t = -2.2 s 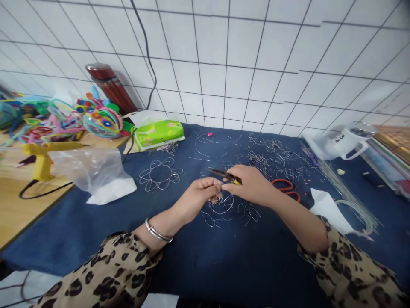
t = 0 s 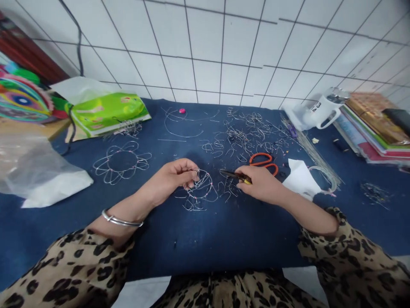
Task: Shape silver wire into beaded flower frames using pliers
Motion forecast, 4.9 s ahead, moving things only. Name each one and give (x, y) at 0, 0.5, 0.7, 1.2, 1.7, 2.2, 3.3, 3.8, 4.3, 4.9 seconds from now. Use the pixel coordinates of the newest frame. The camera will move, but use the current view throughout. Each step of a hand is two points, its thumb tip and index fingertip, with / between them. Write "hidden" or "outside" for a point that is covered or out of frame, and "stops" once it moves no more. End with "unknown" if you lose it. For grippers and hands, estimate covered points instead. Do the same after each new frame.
yellow-handled pliers: (238, 176) (236, 183) (236, 180) (229, 189) (230, 185) (218, 179) (222, 180) (220, 179) (222, 181) (227, 170)
unfinished silver wire flower frame: (201, 186) (201, 188) (202, 189) (200, 191) (197, 191) (193, 195) (197, 194) (194, 195) (192, 193) (195, 189)
left hand: (198, 175)/(199, 172) (200, 176)/(202, 171) (200, 178)/(202, 173) (196, 178)/(199, 175) (194, 180)/(197, 176) (192, 182)/(195, 178) (193, 183)/(194, 180) (194, 177)/(194, 178) (192, 173)/(193, 167) (193, 173)/(196, 162)
right hand: (239, 185)/(235, 179) (238, 190)/(233, 182) (237, 186)/(232, 180) (229, 196)/(224, 187) (231, 192)/(226, 185) (222, 187)/(218, 180) (222, 189)/(221, 182) (224, 187)/(221, 182) (224, 191)/(221, 184) (222, 179)/(222, 175)

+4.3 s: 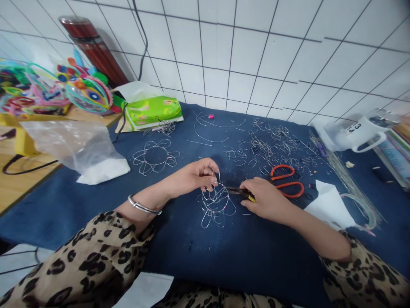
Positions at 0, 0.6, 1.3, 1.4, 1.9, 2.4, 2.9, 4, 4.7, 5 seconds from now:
yellow-handled pliers: (243, 192) (251, 182) (237, 185) (240, 186) (247, 183) (247, 173) (238, 178) (237, 178) (248, 173) (248, 173)
unfinished silver wire flower frame: (215, 199) (219, 196) (223, 201) (224, 202) (229, 199) (222, 195) (223, 195) (225, 193) stops
left hand: (218, 179)/(219, 173) (219, 179)/(222, 169) (221, 182)/(223, 172) (221, 182)/(223, 172) (223, 186)/(224, 174) (217, 180)/(217, 169) (218, 181)/(219, 171) (219, 179)/(219, 170) (219, 175)/(221, 169) (220, 173)/(222, 168)
right hand: (244, 203)/(242, 194) (245, 190)/(246, 186) (233, 201)/(236, 186) (234, 197)/(237, 185) (240, 187)/(238, 181) (240, 179)/(241, 174) (243, 180)/(231, 172) (244, 177)/(238, 171) (234, 188)/(229, 177) (234, 189)/(229, 177)

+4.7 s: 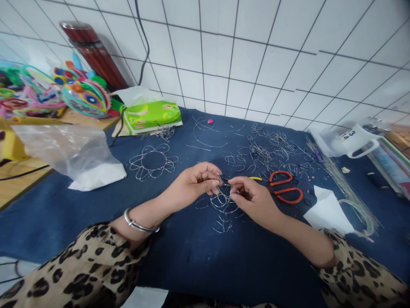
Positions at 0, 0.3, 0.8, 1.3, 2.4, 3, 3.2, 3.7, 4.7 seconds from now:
left hand: (219, 182)/(221, 175) (220, 179)/(222, 174) (218, 177)/(221, 174) (216, 178)/(220, 173) (216, 177)/(217, 170) (219, 191)/(225, 191) (218, 198)/(232, 203) (211, 188)/(224, 189) (221, 194)/(231, 193)

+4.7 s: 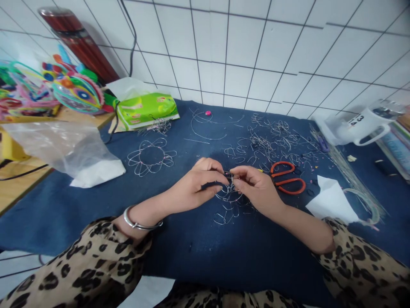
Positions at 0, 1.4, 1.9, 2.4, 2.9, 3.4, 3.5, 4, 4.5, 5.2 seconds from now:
unfinished silver wire flower frame: (229, 188) (234, 179) (233, 178) (233, 177) (233, 177) (231, 181) (231, 179) (233, 180) stops
left hand: (220, 186)/(230, 185) (226, 180)/(230, 182) (230, 194)/(231, 186) (224, 196)/(231, 184) (227, 191)/(231, 178) (227, 189)/(227, 183) (226, 191)/(227, 183) (226, 192)/(228, 176) (228, 195)/(228, 176) (225, 189)/(227, 181)
right hand: (236, 183)/(231, 172) (243, 171)/(242, 164) (245, 169)/(242, 163) (245, 169)/(242, 163) (247, 170)/(243, 164) (242, 178)/(239, 170) (244, 173)/(241, 167) (240, 177)/(246, 168) (240, 181)/(242, 166) (242, 176)/(241, 169)

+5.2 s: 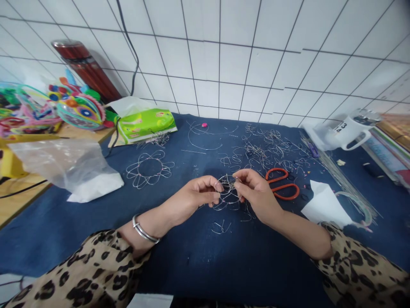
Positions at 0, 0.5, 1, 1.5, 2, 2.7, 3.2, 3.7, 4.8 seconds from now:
left hand: (221, 197)/(222, 189) (222, 198)/(219, 187) (223, 195)/(218, 190) (225, 199)/(222, 193) (220, 194)/(222, 185) (210, 175)/(215, 176) (207, 173)/(212, 174) (212, 176)/(213, 177) (216, 190)/(220, 190)
right hand: (237, 183)/(235, 177) (233, 190)/(232, 178) (230, 192)/(231, 178) (227, 193)/(227, 182) (229, 193)/(228, 183) (229, 192)/(228, 180) (231, 188)/(230, 187) (233, 187)/(228, 184) (232, 190)/(225, 186)

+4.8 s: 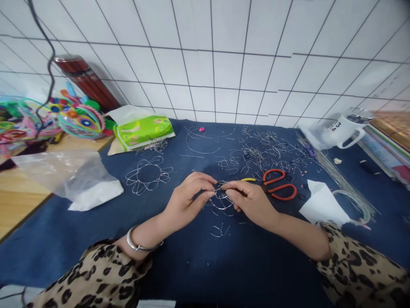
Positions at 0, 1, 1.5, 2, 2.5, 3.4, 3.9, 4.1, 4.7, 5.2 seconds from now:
unfinished silver wire flower frame: (222, 196) (219, 195) (215, 203) (221, 192) (218, 189) (218, 199) (217, 201) (219, 205) (222, 203) (217, 205)
left hand: (213, 193)/(217, 193) (212, 185)/(215, 184) (210, 188)/(209, 193) (212, 185)/(215, 175) (207, 183)/(206, 170) (215, 194)/(208, 177) (213, 193)/(210, 179) (216, 195)/(214, 186) (219, 198)/(222, 188) (216, 196)/(223, 192)
right hand: (228, 193)/(222, 189) (228, 195)/(224, 182) (225, 196)/(220, 188) (233, 185)/(228, 180) (230, 188)/(234, 185) (226, 198)/(225, 202) (226, 203)/(223, 204) (228, 207)/(226, 205) (231, 203)/(230, 195) (225, 203)/(224, 198)

